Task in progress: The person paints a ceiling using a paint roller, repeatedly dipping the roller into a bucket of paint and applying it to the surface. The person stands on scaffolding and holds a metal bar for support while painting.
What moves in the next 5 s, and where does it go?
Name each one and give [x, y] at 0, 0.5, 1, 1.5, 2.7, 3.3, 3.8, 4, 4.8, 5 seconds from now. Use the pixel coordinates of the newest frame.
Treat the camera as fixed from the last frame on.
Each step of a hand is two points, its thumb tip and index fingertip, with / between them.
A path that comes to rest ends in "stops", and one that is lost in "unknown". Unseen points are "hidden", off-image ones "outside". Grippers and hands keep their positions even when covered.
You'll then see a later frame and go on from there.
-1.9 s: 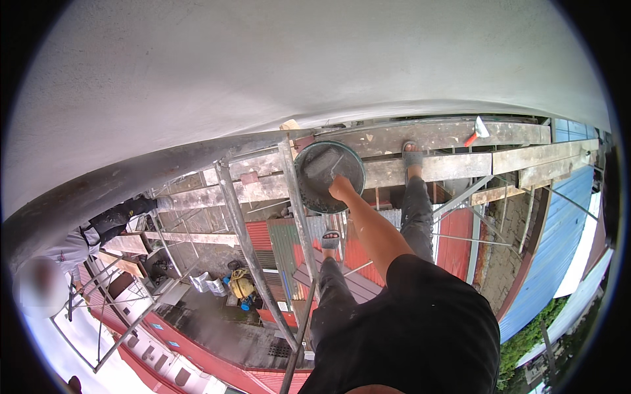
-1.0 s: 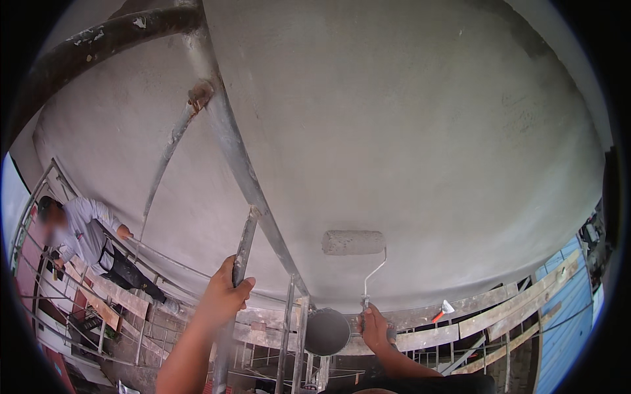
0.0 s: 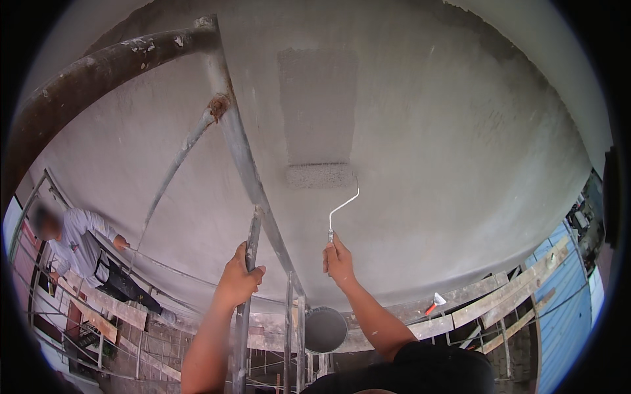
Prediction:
paint roller with bent metal frame: [325, 178] [323, 199] [298, 69] outside [316, 249] [291, 108] [277, 26] [278, 23] [313, 236] [316, 252]
right hand: [329, 245]/[329, 230] [328, 254]/[326, 244] [302, 149]/[293, 151] [281, 62]/[273, 72] [317, 286]/[313, 292] [291, 185]/[287, 181] [271, 55]/[268, 58] [273, 98]/[268, 101] [314, 279]/[314, 279] [316, 286]/[312, 292]

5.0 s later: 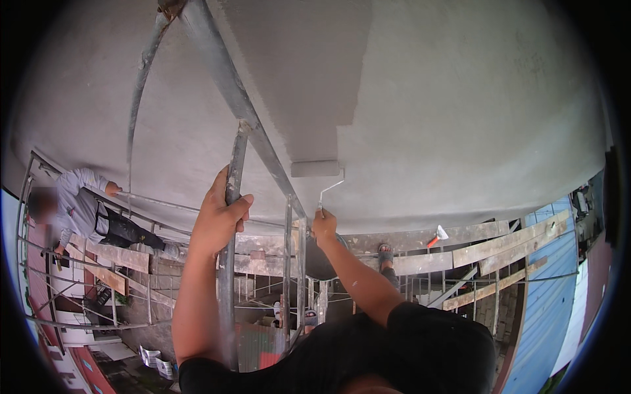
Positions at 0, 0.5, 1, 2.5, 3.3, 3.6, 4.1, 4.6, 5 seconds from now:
paint roller with bent metal frame: [319, 170] [318, 106] outside [336, 173] outside outside [341, 30] [341, 152] [343, 192]
right hand: [318, 210]/[314, 217] [325, 176]/[317, 177] outside [336, 206]/[332, 212] [351, 31]/[334, 32] outside [348, 117]/[341, 109] [345, 203]/[340, 203] [348, 229]/[345, 232]

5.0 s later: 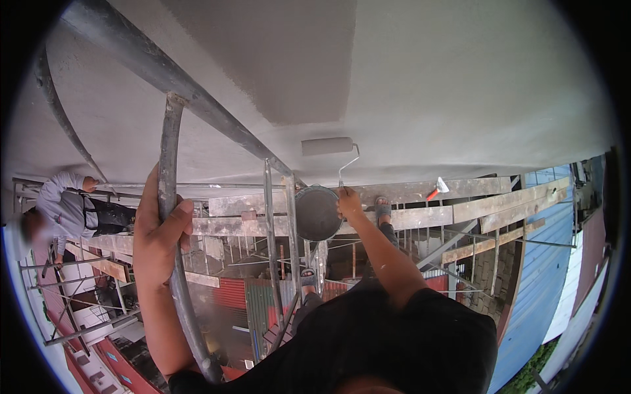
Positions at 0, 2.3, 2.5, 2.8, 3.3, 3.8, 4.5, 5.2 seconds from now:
paint roller with bent metal frame: [330, 148] [312, 204] [311, 202] [314, 204] [325, 219] [341, 164] outside [376, 110]
right hand: [338, 189]/[335, 193] [320, 222]/[321, 219] [318, 220]/[320, 218] [322, 223]/[323, 222] [341, 243]/[343, 248] [372, 235]/[367, 231] [450, 72]/[470, 36] [381, 175]/[388, 156]

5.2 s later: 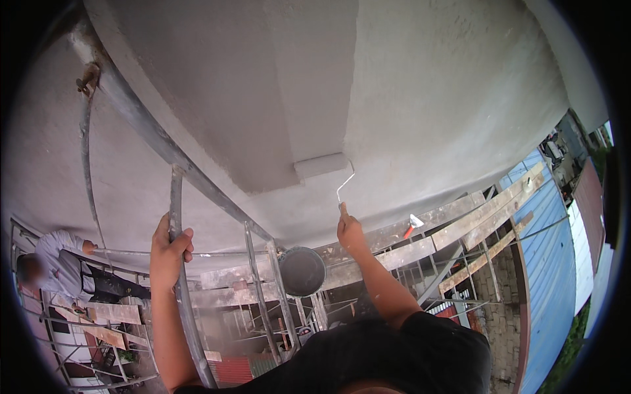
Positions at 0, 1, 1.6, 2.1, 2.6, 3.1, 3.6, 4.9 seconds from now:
paint roller with bent metal frame: [325, 167] outside outside hidden [299, 66] [313, 178] [313, 151] [315, 16]
right hand: [342, 220]/[344, 202] [334, 102]/[341, 63] [308, 12]/outside outside [322, 146]/[318, 132] [326, 216]/[322, 211] [336, 202]/[333, 193] [345, 99]/[338, 88]

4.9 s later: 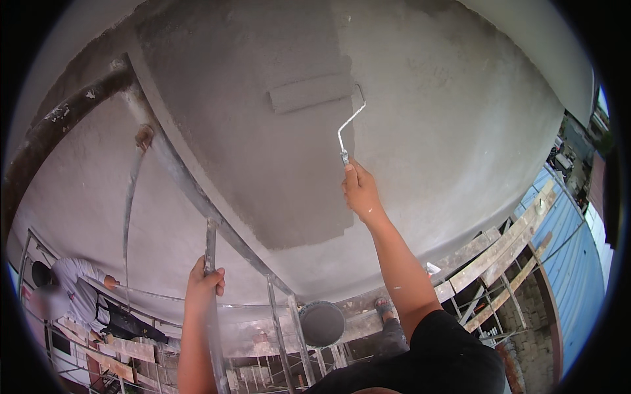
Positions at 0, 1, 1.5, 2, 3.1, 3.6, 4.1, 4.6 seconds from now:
paint roller with bent metal frame: [317, 95] [339, 228] [328, 86] [333, 26] [340, 236] [350, 229] [359, 224] [354, 219]
left hand: [221, 271]/[218, 260] [217, 272]/[214, 264] [217, 272]/[214, 263] [218, 272]/[213, 260] [215, 272]/[210, 258] stops
right hand: [346, 165]/[341, 155] [358, 260]/[353, 261] [361, 153]/[355, 144] [340, 49]/[327, 58] [357, 267]/[354, 265] [367, 264]/[367, 262] [376, 259]/[375, 256] [373, 258]/[370, 255]

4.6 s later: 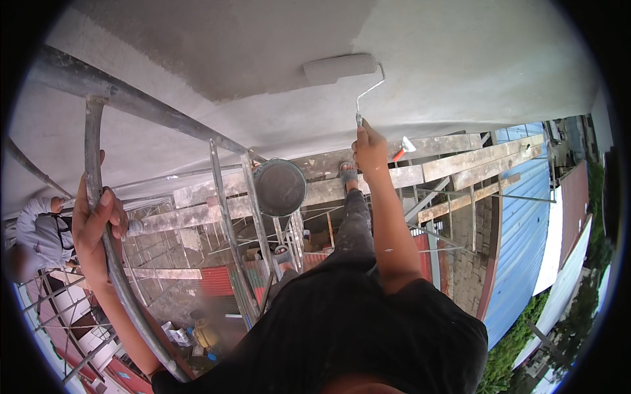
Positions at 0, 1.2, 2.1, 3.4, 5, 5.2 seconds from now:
paint roller with bent metal frame: [344, 68] [299, 52] outside outside hidden hidden
left hand: [107, 188]/[101, 156] [109, 188]/[106, 154] [111, 189]/[106, 155] [114, 189]/[107, 155] [121, 184]/[118, 156] [122, 183]/[119, 155]
right hand: [361, 129]/[357, 121] [316, 129]/[318, 114] [314, 92]/[318, 69] [341, 26]/outside outside [424, 3]/outside

